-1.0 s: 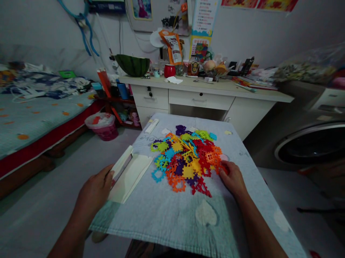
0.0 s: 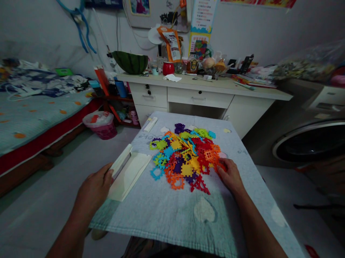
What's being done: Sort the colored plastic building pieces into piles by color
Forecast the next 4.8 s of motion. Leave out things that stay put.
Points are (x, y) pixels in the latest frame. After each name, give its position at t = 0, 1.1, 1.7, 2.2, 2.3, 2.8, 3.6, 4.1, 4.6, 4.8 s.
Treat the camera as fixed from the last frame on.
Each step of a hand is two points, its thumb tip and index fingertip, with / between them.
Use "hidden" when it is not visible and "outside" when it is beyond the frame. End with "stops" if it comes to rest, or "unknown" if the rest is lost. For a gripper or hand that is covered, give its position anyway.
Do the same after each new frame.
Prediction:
left hand: (111, 171)/(116, 165) (112, 171)/(115, 165) (112, 171)/(115, 165) (126, 178)/(126, 169) (126, 180)/(128, 170) (131, 180)/(130, 172) (180, 174)/(173, 152) (176, 159)/(170, 142) (184, 156)/(177, 137) (183, 151)/(179, 136)
right hand: (219, 167)/(218, 161) (218, 168)/(217, 160) (218, 168)/(217, 160) (218, 168)/(217, 160) (217, 168)/(217, 160) (217, 168)/(218, 159) (203, 159)/(205, 149) (188, 142)/(185, 138) (196, 135)/(201, 132) (194, 139)/(196, 133)

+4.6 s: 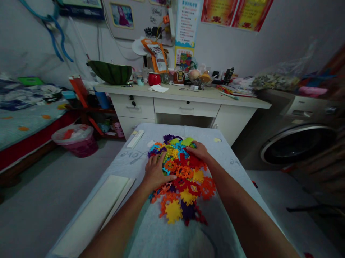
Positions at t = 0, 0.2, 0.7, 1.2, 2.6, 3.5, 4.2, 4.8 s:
pile of colorful plastic building pieces: (180, 176) (180, 178) (174, 183) (174, 182) (177, 186) (178, 183) (177, 173) (175, 173)
left hand: (174, 175)/(165, 153) (173, 169)/(167, 152) (154, 156)/(150, 149) (163, 164)/(151, 149) (171, 194)/(166, 165) outside/(164, 193) (171, 177)/(172, 160) (158, 153)/(153, 150)
right hand: (187, 148)/(191, 143) (184, 153)/(186, 145) (174, 151)/(171, 151) (169, 148)/(173, 140) (188, 186)/(188, 160) (204, 244)/(199, 186) (185, 173)/(184, 161) (188, 146)/(192, 143)

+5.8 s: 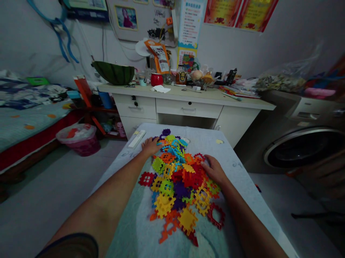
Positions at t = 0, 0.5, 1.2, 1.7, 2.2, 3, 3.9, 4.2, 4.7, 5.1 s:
white remote control: (137, 139) (137, 139) (137, 139) (137, 139) (137, 139) (137, 139) (137, 139) (138, 138) (140, 149) (141, 152)
pile of colorful plastic building pieces: (180, 181) (178, 182) (181, 182) (179, 182) (176, 183) (175, 179) (176, 174) stops
left hand: (163, 144)/(159, 139) (165, 138)/(166, 138) (176, 143)/(175, 139) (170, 165)/(176, 163) (165, 194)/(166, 162) (172, 226)/(166, 179) (145, 154)/(144, 150) (140, 144)/(136, 138) (142, 151)/(141, 146) unknown
right hand: (201, 161)/(202, 156) (204, 157)/(203, 151) (200, 162)/(201, 154) (200, 161)/(198, 157) (180, 165)/(179, 153) (198, 212)/(200, 176) (208, 165)/(207, 160) (208, 166)/(209, 161) stops

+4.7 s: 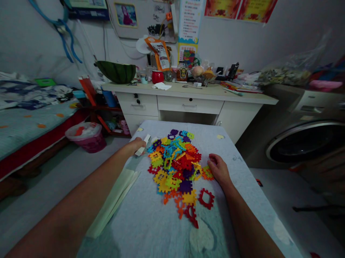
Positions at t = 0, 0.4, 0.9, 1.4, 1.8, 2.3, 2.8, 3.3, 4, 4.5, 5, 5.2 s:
white remote control: (143, 145) (145, 147) (147, 150) (147, 148) (153, 145) (157, 147) (144, 147) (142, 136) stops
right hand: (208, 161)/(208, 156) (209, 161)/(209, 156) (209, 161)/(209, 156) (209, 161)/(209, 157) (210, 161)/(209, 156) (209, 161)/(208, 156) (210, 161)/(208, 157) (209, 161)/(208, 157) (209, 161)/(208, 157) (198, 152)/(197, 149) (185, 136)/(185, 138) (177, 137)/(181, 130)

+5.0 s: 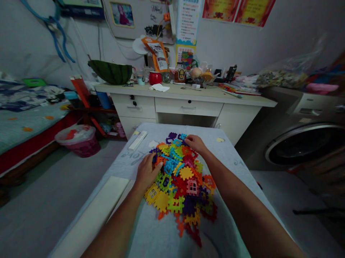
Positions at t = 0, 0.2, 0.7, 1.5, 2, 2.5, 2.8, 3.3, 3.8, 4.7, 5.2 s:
left hand: (161, 162)/(157, 154) (161, 163)/(158, 155) (162, 163)/(159, 154) (164, 166)/(160, 156) (170, 185)/(165, 164) (167, 247)/(161, 186) (178, 207)/(170, 177) (182, 199)/(169, 172) (171, 194)/(163, 172) (168, 190)/(161, 170) (168, 190)/(162, 170)
right hand: (184, 140)/(185, 142) (176, 141)/(180, 134) (170, 146)/(170, 142) (193, 191)/(195, 162) (187, 175)/(187, 161) (203, 225)/(203, 174) (200, 197)/(196, 171) (181, 173)/(179, 161) (185, 165)/(185, 156) (185, 152)/(193, 151) (184, 153)/(187, 151)

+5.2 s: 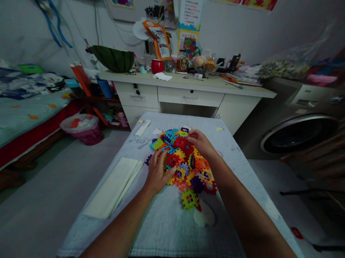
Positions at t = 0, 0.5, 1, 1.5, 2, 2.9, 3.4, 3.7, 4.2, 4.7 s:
pile of colorful plastic building pieces: (181, 161) (179, 160) (178, 157) (179, 157) (178, 156) (178, 154) (178, 155) stops
left hand: (173, 167)/(168, 152) (174, 169)/(169, 156) (173, 167)/(166, 151) (172, 165)/(166, 150) (173, 165)/(168, 152) (179, 171)/(171, 153) (177, 170)/(172, 155) (174, 166)/(169, 153) (172, 162)/(167, 149) (167, 158)/(163, 149)
right hand: (187, 138)/(190, 136) (201, 190)/(200, 160) (200, 161)/(195, 155) (201, 180)/(205, 157) (188, 187)/(191, 164) (198, 152)/(197, 151) (199, 153)/(198, 150) (199, 153)/(200, 146) (203, 148)/(200, 144) (178, 129)/(181, 126)

